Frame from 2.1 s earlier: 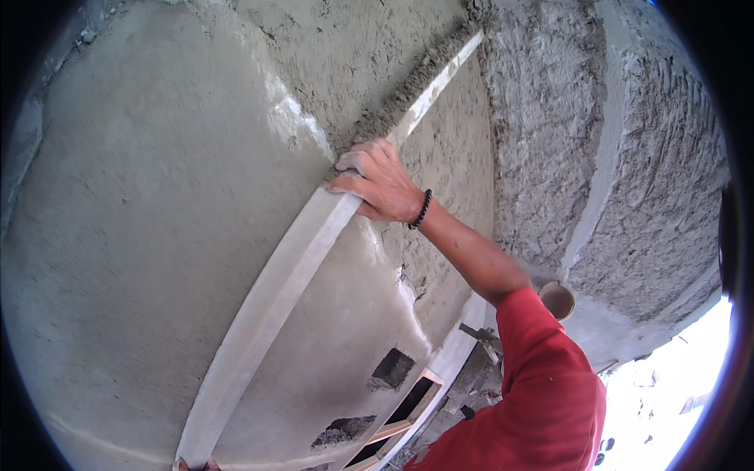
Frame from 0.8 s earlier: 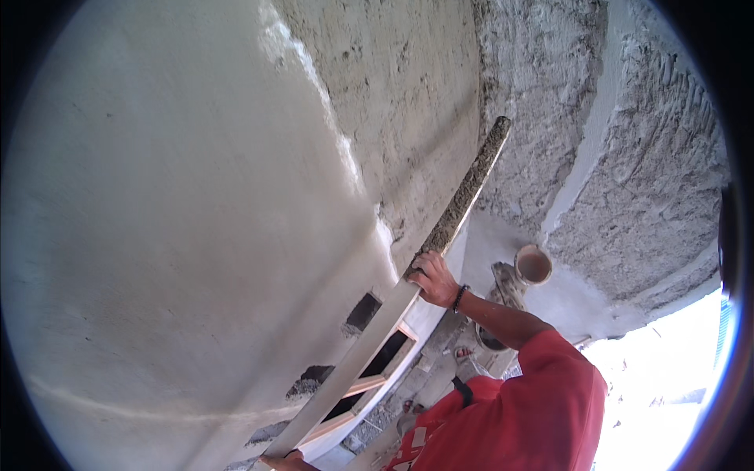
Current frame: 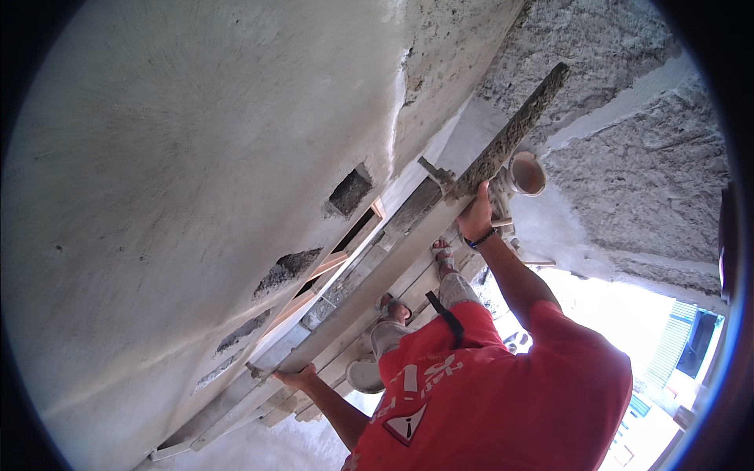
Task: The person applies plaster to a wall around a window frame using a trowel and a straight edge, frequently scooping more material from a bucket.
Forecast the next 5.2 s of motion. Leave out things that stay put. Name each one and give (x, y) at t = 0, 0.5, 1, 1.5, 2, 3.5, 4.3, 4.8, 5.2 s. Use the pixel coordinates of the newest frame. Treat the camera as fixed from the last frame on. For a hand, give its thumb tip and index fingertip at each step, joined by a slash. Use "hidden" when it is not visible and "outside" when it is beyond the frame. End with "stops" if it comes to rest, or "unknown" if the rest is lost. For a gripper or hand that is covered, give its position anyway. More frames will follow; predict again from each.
long aluminium straight edge: (386, 276) (392, 261) (391, 247) (388, 242) (390, 235) (385, 249) stops
wooden-handled pointed trowel: (495, 224) (495, 224) (495, 224) (495, 224) (495, 224) (412, 238) (424, 219) (437, 208) (477, 230)
left hand: (269, 373)/(274, 357) (297, 339)/(302, 330) (319, 315)/(322, 308) (328, 306)/(328, 307) (335, 301)/(327, 305) (329, 305)/(333, 301) stops
right hand: (486, 182)/(462, 176) (451, 208)/(438, 211) (428, 210)/(418, 213) (417, 208)/(410, 213) (459, 195)/(462, 194) (421, 242)/(424, 240) (427, 228)/(432, 225) (439, 218)/(443, 217) (481, 240)/(480, 241)

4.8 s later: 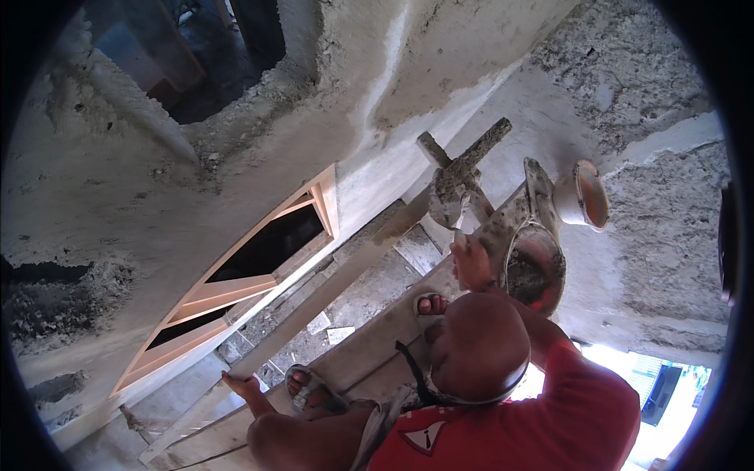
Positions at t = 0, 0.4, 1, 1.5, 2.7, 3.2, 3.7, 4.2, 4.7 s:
long aluminium straight edge: (330, 290) (331, 291) (332, 292) (330, 292) (339, 286) (339, 285) (345, 276) (344, 277) (352, 280)
wooden-handled pointed trowel: (454, 224) (544, 284) (446, 209) (474, 181) (466, 183) (492, 155) (554, 255) (496, 180) (498, 148)
right hand: (454, 247)/(458, 245) (545, 304)/(535, 304) (449, 223)/(454, 224) (472, 194)/(477, 197) (475, 200)/(478, 197) (493, 168)/(501, 168) (566, 277)/(552, 281) (510, 186)/(513, 193) (503, 156)/(508, 157)

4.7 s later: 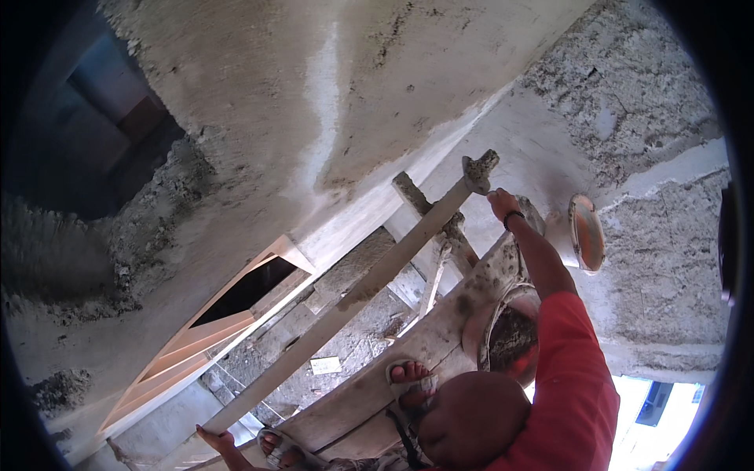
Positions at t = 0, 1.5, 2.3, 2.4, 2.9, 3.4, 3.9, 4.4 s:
long aluminium straight edge: (328, 326) (338, 322) (331, 320) (328, 318) (324, 326) (334, 321) (335, 434) hidden
wooden-handled pointed trowel: (484, 186) (485, 199) (546, 210) (563, 287) (530, 360) (523, 358) stops
left hand: (194, 428)/(196, 421) (198, 424)/(194, 422) (196, 426)/(195, 424) (201, 424)/(194, 424) (219, 425)/(198, 422) (217, 420)/(199, 418) outside unknown
right hand: (489, 195)/(495, 195) (497, 207)/(500, 208) (560, 237)/(558, 235) (579, 309)/(569, 311) (555, 369)/(549, 374) (501, 339)/(492, 319) (502, 348)/(488, 359) unknown

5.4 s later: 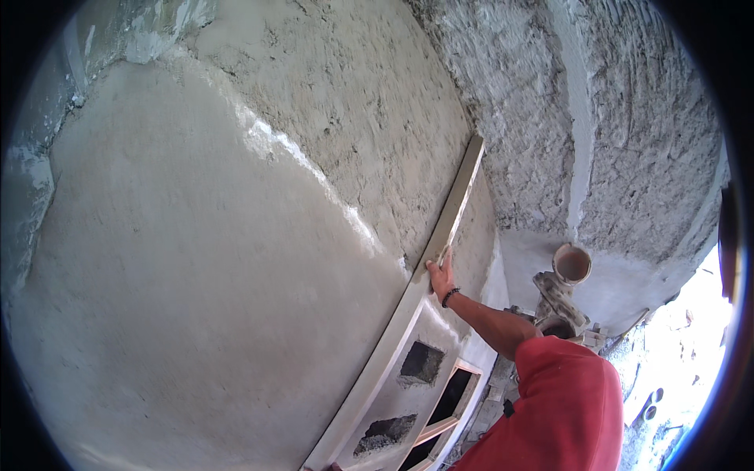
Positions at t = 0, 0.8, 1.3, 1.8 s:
long aluminium straight edge: (398, 330) (354, 287) (392, 316) (404, 333)
left hand: (303, 470)/(314, 468) outside/(270, 468) outside outside
right hand: (430, 262)/(451, 246) (384, 206)/(420, 178) (421, 258)/(444, 240) (432, 285)/(452, 271)

